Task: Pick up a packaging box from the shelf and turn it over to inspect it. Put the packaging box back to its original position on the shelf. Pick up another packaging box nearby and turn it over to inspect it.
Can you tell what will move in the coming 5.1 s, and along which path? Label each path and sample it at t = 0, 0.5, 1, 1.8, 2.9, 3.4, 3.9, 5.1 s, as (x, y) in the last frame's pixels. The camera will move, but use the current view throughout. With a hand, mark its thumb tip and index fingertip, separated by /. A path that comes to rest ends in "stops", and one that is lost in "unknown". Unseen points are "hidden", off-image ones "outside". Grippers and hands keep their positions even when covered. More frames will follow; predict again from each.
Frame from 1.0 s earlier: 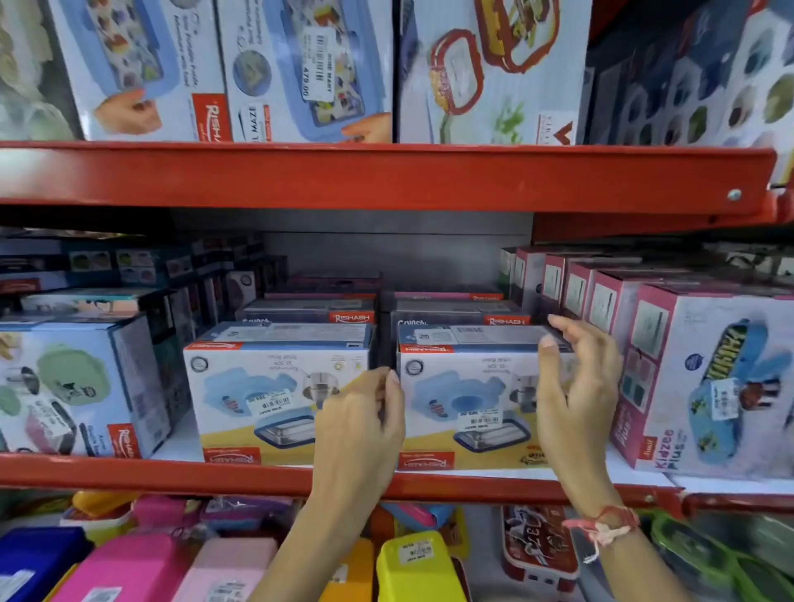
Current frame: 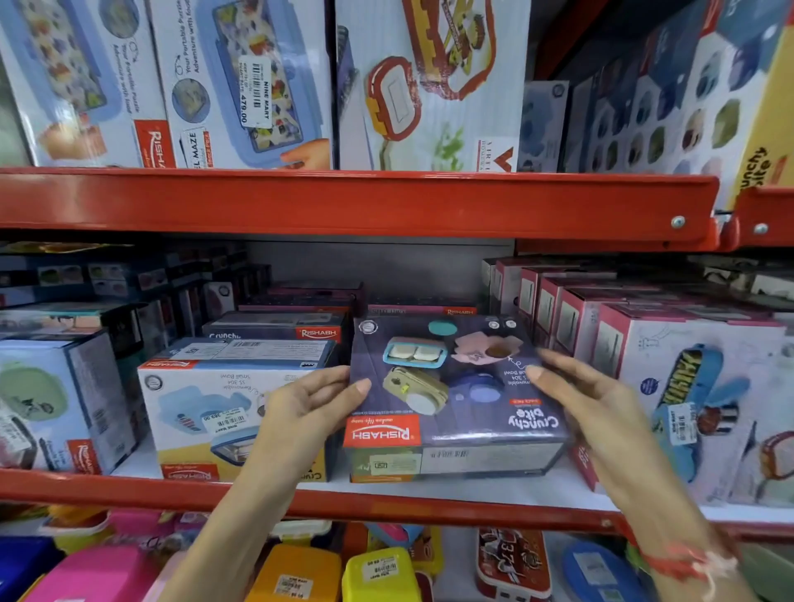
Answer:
Crunchy Bite lunch box carton: (454, 397) (440, 402) (438, 409) (436, 382) (452, 380) (461, 407) (444, 416) (444, 416)
Crunchy Bite lunch box carton: (236, 412) (236, 412) (236, 412) (236, 412) (236, 412) (236, 412) (236, 412) (172, 440)
left hand: (369, 389)/(361, 367) (360, 437)/(359, 397) (365, 442)/(354, 391) (366, 432)/(336, 370) (430, 389)/(385, 306) (403, 416)/(381, 373) (350, 438)/(348, 400) (76, 424)/(66, 473)
right hand: (529, 375)/(528, 352) (504, 429)/(528, 384) (496, 433)/(522, 388) (504, 399)/(521, 325) (452, 358)/(463, 254) (488, 403)/(540, 345) (471, 402)/(535, 361) (297, 418)/(282, 401)

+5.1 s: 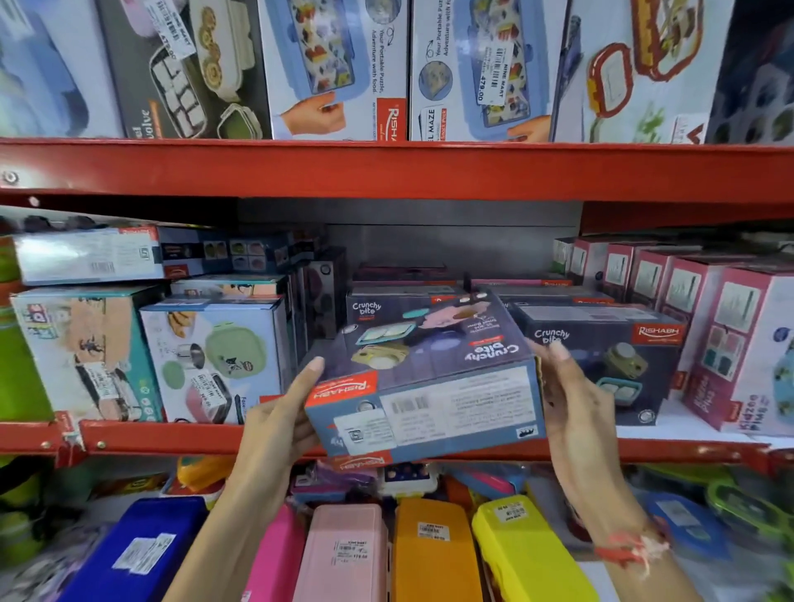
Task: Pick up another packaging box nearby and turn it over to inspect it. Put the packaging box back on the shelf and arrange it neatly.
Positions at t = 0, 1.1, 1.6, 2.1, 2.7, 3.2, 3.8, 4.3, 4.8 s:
Crunchy Bite lunch box carton: (608, 365) (608, 365) (608, 365) (608, 365) (608, 365) (608, 365) (608, 365) (596, 368) (596, 379)
Crunchy Bite lunch box carton: (424, 379) (407, 381) (398, 352) (425, 365) (417, 372) stops
left hand: (329, 369)/(344, 407) (369, 372)/(348, 277) (350, 377)/(336, 353) (366, 399)/(341, 366) (363, 404)/(335, 358) (323, 371)/(335, 352) (442, 414)/(463, 404) (555, 368)/(524, 353) (547, 383)/(527, 364)
right hand: (550, 353)/(512, 345) (471, 327)/(456, 243) (471, 339)/(490, 259) (465, 377)/(494, 317) (453, 370)/(481, 329) (487, 381)/(495, 346) (599, 402)/(586, 390) (673, 373)/(680, 344) (703, 377)/(677, 361)

